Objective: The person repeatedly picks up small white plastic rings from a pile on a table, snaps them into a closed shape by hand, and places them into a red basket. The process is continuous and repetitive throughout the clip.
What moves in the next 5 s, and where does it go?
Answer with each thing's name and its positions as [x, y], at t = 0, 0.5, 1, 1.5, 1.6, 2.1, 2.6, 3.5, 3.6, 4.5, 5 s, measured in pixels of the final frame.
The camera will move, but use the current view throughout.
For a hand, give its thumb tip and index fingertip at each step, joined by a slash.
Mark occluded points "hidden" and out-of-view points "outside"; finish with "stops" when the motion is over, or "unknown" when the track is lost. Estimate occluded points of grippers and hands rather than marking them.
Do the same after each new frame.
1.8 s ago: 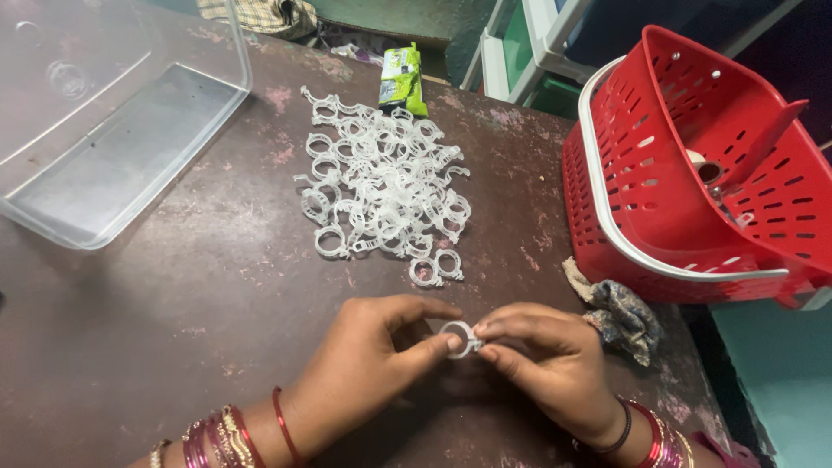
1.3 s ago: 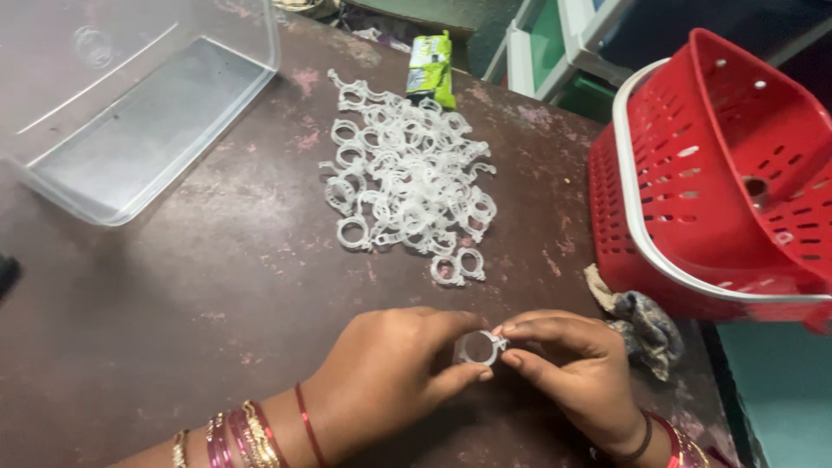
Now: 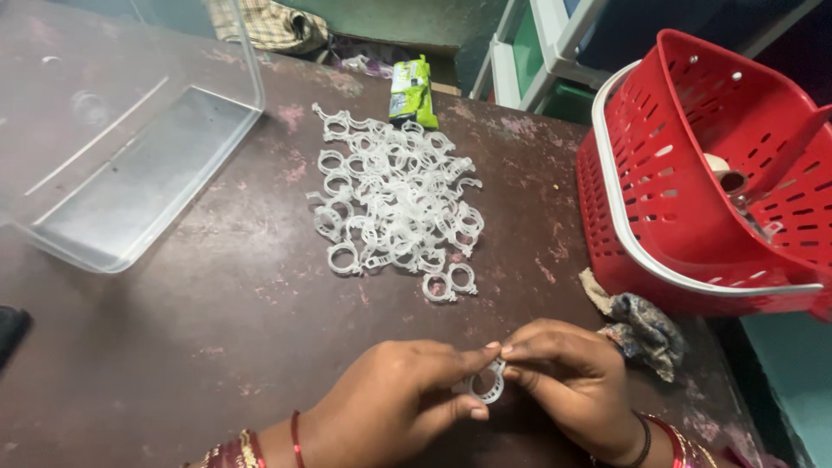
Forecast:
white plastic ring clip: [489, 381] [487, 396] [488, 388] [487, 386] [483, 384] [484, 390] [489, 392] [485, 374] [488, 375] [474, 383] [480, 360]
left hand: [479, 416]/[499, 354] [489, 437]/[481, 371] [487, 426]/[477, 367] [479, 422]/[485, 361] [473, 417]/[487, 357] [476, 414]/[498, 358] [482, 424]/[485, 366] [484, 390]/[482, 387] [485, 386]/[486, 392] [472, 405]/[466, 396] [480, 405]/[486, 393]
right hand: [509, 374]/[507, 359] [506, 384]/[502, 360] [510, 381]/[500, 358] [510, 380]/[505, 359] [510, 380]/[505, 359] [507, 376]/[511, 367] [511, 379]/[508, 360] [504, 378]/[498, 357] [506, 380]/[498, 359] [492, 391]/[473, 372] [515, 339]/[498, 334]

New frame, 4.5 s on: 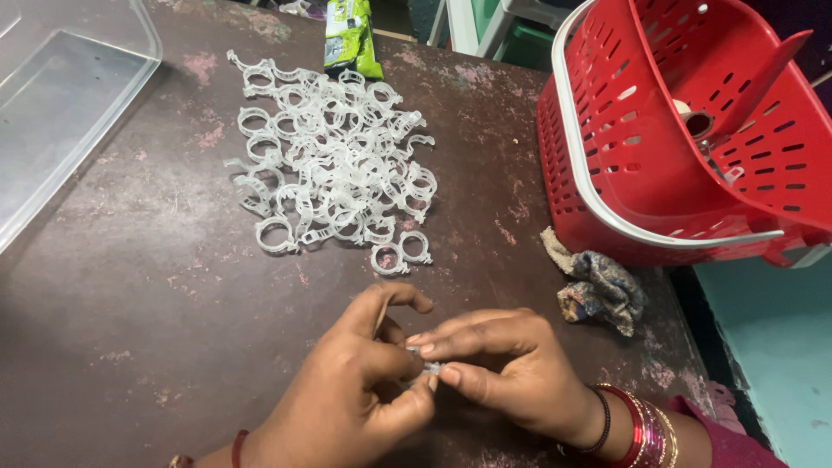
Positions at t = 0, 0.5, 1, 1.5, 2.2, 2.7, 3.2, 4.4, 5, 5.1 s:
white plastic ring clip: [428, 368] [433, 343] [434, 353] [432, 316] [428, 307] [440, 316] [439, 328] [451, 338] [455, 410] [453, 406]
left hand: [425, 392]/[420, 381] [432, 394]/[439, 380] [422, 392]/[399, 386] [383, 335]/[410, 278] [365, 328]/[413, 273] [394, 316]/[384, 303] [393, 319]/[382, 310] [425, 386]/[436, 358] outside/[450, 454] outside/[447, 448]
right hand: [446, 376]/[426, 356] [471, 315]/[454, 311] [474, 330]/[474, 338] [470, 333]/[483, 329] [464, 332]/[468, 329] [472, 358]/[482, 352] [470, 368]/[481, 362] [503, 295]/[482, 309] [470, 335]/[461, 365] [470, 334]/[459, 361]

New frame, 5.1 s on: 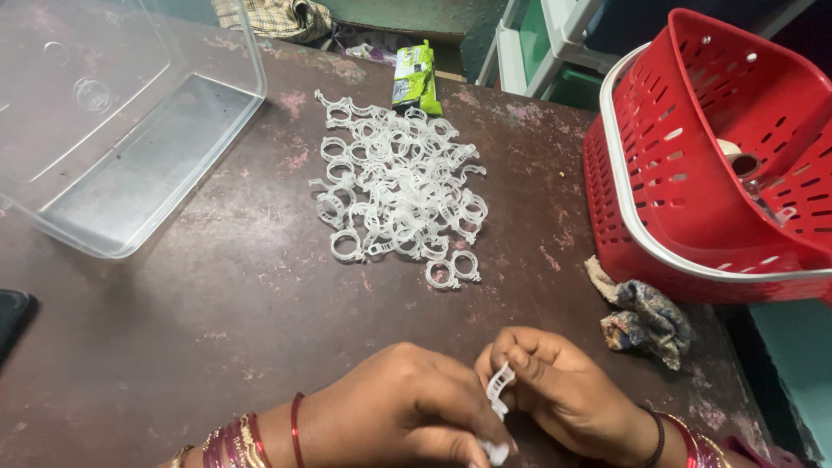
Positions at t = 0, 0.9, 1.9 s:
white plastic ring clip: [499, 411] [483, 370] [493, 371]
left hand: [478, 466]/[494, 446] [484, 409]/[480, 398] [486, 393]/[451, 375]
right hand: [516, 347]/[504, 373] [499, 411]/[497, 348] [504, 400]/[501, 352]

